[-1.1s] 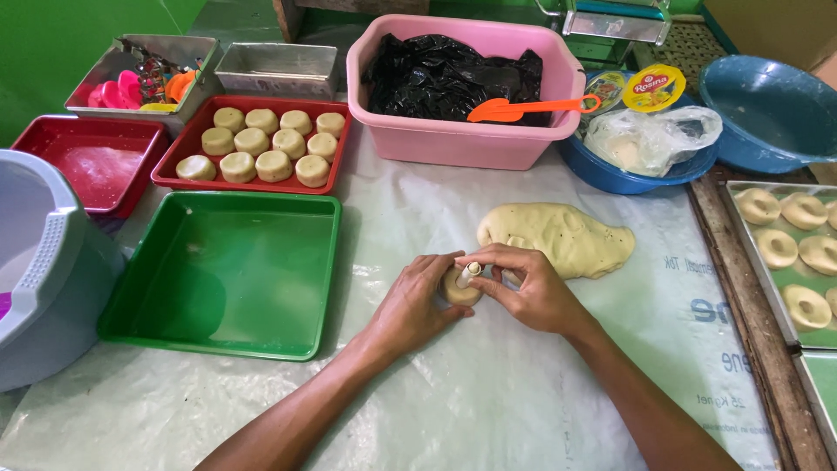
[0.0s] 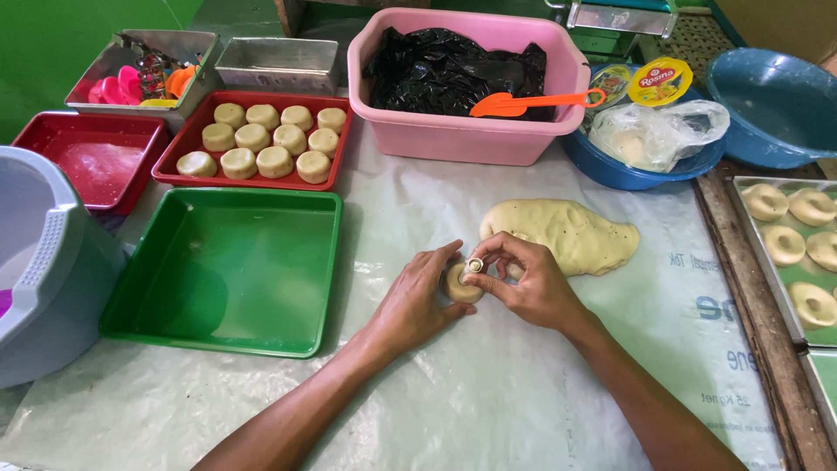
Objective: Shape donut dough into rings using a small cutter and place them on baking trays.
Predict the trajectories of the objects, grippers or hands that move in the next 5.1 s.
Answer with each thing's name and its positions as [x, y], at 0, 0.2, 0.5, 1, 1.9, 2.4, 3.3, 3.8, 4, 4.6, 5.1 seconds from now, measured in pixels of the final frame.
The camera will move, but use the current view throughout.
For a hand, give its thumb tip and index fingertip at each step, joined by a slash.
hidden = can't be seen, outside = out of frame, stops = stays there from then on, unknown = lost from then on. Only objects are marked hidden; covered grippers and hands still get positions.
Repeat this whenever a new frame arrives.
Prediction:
donut dough ring: [462, 283] [461, 283] [462, 282] [463, 281] [465, 284] [463, 293] [792, 219] outside outside outside outside
small white tube cutter: [472, 270] [472, 271] [474, 271] [501, 275] [499, 343] stops
left hand: [471, 314]/[457, 242] [471, 314]/[458, 241] [471, 312]/[458, 242] [463, 306]/[453, 239] [447, 281]/[442, 274] [450, 299]/[438, 275] [684, 297]/[694, 257] outside outside outside outside
right hand: [468, 281]/[473, 261] [467, 283]/[463, 262] [466, 284]/[479, 267] [520, 267]/[503, 231] [490, 289]/[484, 264] [480, 287]/[472, 264] outside/[809, 187] outside outside outside outside

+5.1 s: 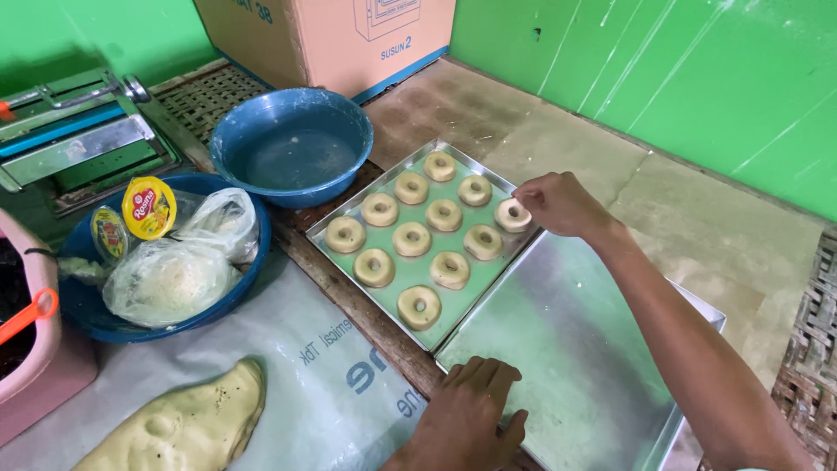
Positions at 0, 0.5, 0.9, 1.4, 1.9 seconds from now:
left hand: [519, 422]/[514, 379] [519, 411]/[514, 355] [512, 410]/[520, 367] unknown
right hand: [518, 203]/[516, 196] [519, 204]/[520, 198] [499, 250]/[485, 238] outside outside

